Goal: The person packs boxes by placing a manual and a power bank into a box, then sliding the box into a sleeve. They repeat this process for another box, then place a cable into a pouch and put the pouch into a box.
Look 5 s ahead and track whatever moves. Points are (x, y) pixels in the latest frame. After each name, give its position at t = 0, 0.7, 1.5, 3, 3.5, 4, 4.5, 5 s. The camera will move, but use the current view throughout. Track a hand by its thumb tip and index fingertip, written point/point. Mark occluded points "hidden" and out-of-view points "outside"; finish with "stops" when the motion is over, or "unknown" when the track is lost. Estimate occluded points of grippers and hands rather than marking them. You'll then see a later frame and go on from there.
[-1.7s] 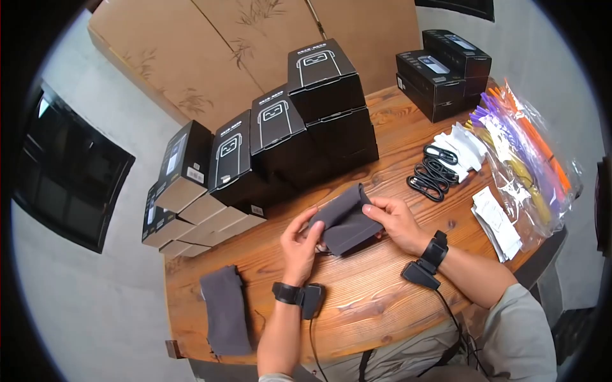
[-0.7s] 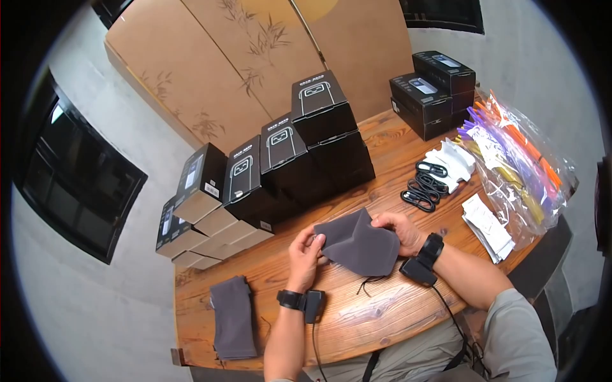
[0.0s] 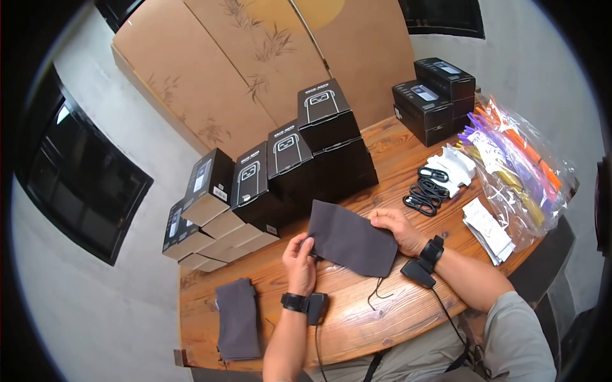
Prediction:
gray drawstring pouch: (352, 240) (351, 260) (355, 238) (328, 234) (339, 245) (324, 243) (311, 250) (328, 254)
coiled black cable: hidden hidden hidden hidden hidden (344, 266) (352, 269) (412, 178)
left hand: (310, 240)/(306, 234) (317, 250)/(311, 244) (327, 259)/(329, 231) (309, 246)/(321, 235) (307, 249)/(319, 247) (289, 242)/(303, 234) (283, 242)/(292, 235) (305, 242)/(303, 226)
right hand: (373, 219)/(368, 226) (355, 238)/(352, 210) (363, 230)/(359, 222) (359, 236)/(354, 231) (359, 236)/(351, 229) (355, 254)/(346, 226) (360, 263)/(357, 257) (422, 179)/(423, 176)

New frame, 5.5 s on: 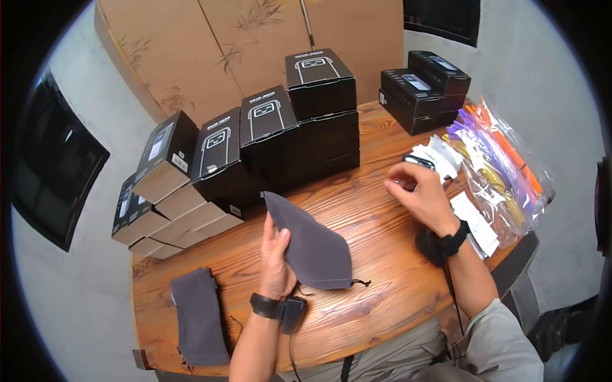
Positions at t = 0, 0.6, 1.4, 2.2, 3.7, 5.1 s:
gray drawstring pouch: (313, 245) (332, 237) (347, 244) (249, 284) (200, 310) (198, 315)
left hand: (289, 230)/(277, 205) (318, 244)/(314, 216) (340, 262)/(329, 226) (219, 289)/(207, 257) (217, 315)/(167, 285) (306, 226)/(309, 216)
right hand: (390, 184)/(394, 178) (360, 207)/(346, 196) (364, 194)/(354, 192) (354, 214)/(344, 209) (348, 222)/(342, 221) (347, 224)/(339, 221)

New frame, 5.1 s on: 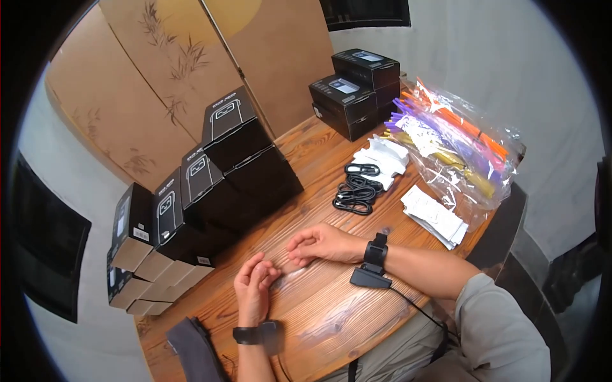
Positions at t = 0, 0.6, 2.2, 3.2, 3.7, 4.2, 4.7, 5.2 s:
black printed box sleeve: (341, 96) (341, 96) (330, 102) (315, 253) (282, 275) (287, 278) (286, 280) (283, 284)
right hand: (295, 253)/(289, 251) (306, 225)/(303, 223) (324, 110)/(357, 88) (374, 284)/(356, 228) (319, 292)/(298, 247) (335, 287)/(300, 254) stops

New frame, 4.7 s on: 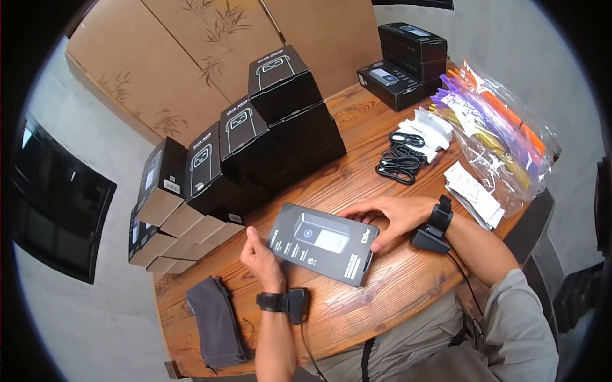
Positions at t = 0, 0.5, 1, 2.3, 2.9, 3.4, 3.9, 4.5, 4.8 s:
black printed box sleeve: (321, 243) (317, 247) (312, 249) (299, 247) (293, 262) (286, 263) (289, 286) (300, 309) (301, 309)
black hinged-lid box: hidden (370, 269) (367, 261) (425, 262) (340, 249) (317, 239) (314, 242) stops
left hand: (248, 227)/(266, 249) (232, 237)/(257, 257) (233, 238)/(256, 255) (228, 242)/(246, 259) (231, 236)/(246, 256) (225, 237)/(241, 255) (226, 239)/(243, 246) (239, 295)/(236, 281) (319, 357)/(263, 321)
right hand: (374, 253)/(339, 216) (371, 254)/(340, 220) (370, 285)/(353, 214) (470, 298)/(473, 241) (377, 296)/(370, 234) (358, 274)/(321, 215) (357, 259)/(330, 221) (358, 258)/(335, 223) (357, 258)/(335, 224)

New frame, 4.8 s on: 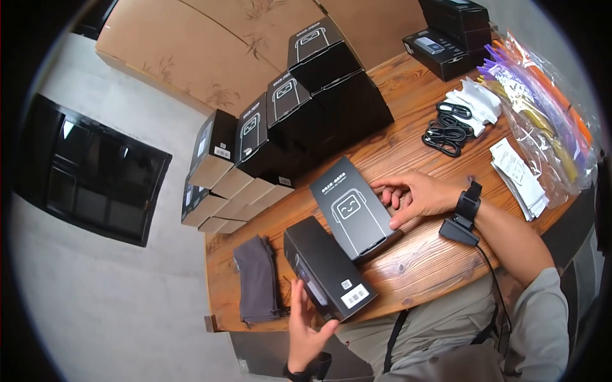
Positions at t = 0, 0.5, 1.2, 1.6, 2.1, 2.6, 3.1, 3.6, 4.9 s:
black printed box sleeve: (328, 268) (314, 273) (170, 214) (184, 189) (187, 174) stops
black hinged-lid box: (352, 209) (352, 209) (352, 209) (352, 209) (352, 209) (345, 206) (342, 200) (354, 228) (364, 243)
left hand: (341, 320)/(297, 278) (290, 324)/(285, 291) (162, 246)/(160, 236) (177, 219)/(173, 212) (179, 206)/(169, 204) (307, 224)/(290, 192) (325, 220)/(299, 187) (299, 214)/(308, 196) (317, 213)/(321, 215)
right hand: (392, 226)/(376, 190) (392, 227)/(376, 191) (393, 226)/(375, 191) (392, 226)/(375, 191) (394, 227)/(377, 190) (392, 222)/(373, 186) (386, 199)/(382, 187) (375, 239)/(361, 213) (391, 243)/(394, 229)

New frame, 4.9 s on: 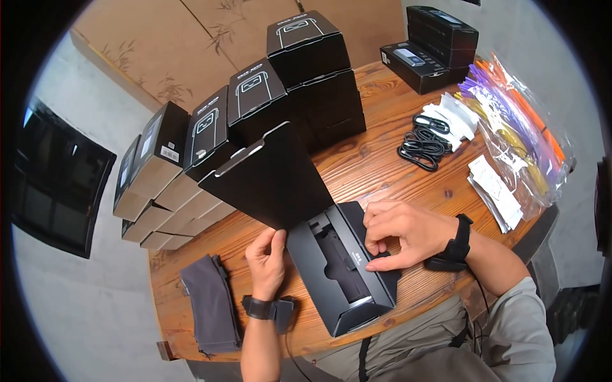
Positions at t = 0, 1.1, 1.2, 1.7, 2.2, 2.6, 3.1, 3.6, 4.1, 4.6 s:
black hinged-lid box: (339, 265) (339, 268) (339, 268) (332, 283) (332, 270) (332, 269) (332, 268) (330, 270) (324, 272) (325, 273)
gray drawstring pouch: (343, 266) (342, 275) (341, 275) (323, 275) (414, 171) (401, 212) (392, 221) (381, 222) stops
left hand: (283, 232)/(286, 233) (280, 232)/(284, 225) (281, 232)/(284, 225) (282, 232)/(286, 225) (279, 232)/(283, 223) (275, 230)/(280, 222) stops
right hand: (377, 266)/(380, 251) (353, 283)/(336, 248) (353, 282)/(331, 246) (331, 280)/(330, 251) (421, 136)/(416, 127) (390, 198)/(385, 182) (377, 201)/(371, 174) (336, 268)/(341, 262) (332, 294)/(330, 260) (325, 285)/(326, 261)

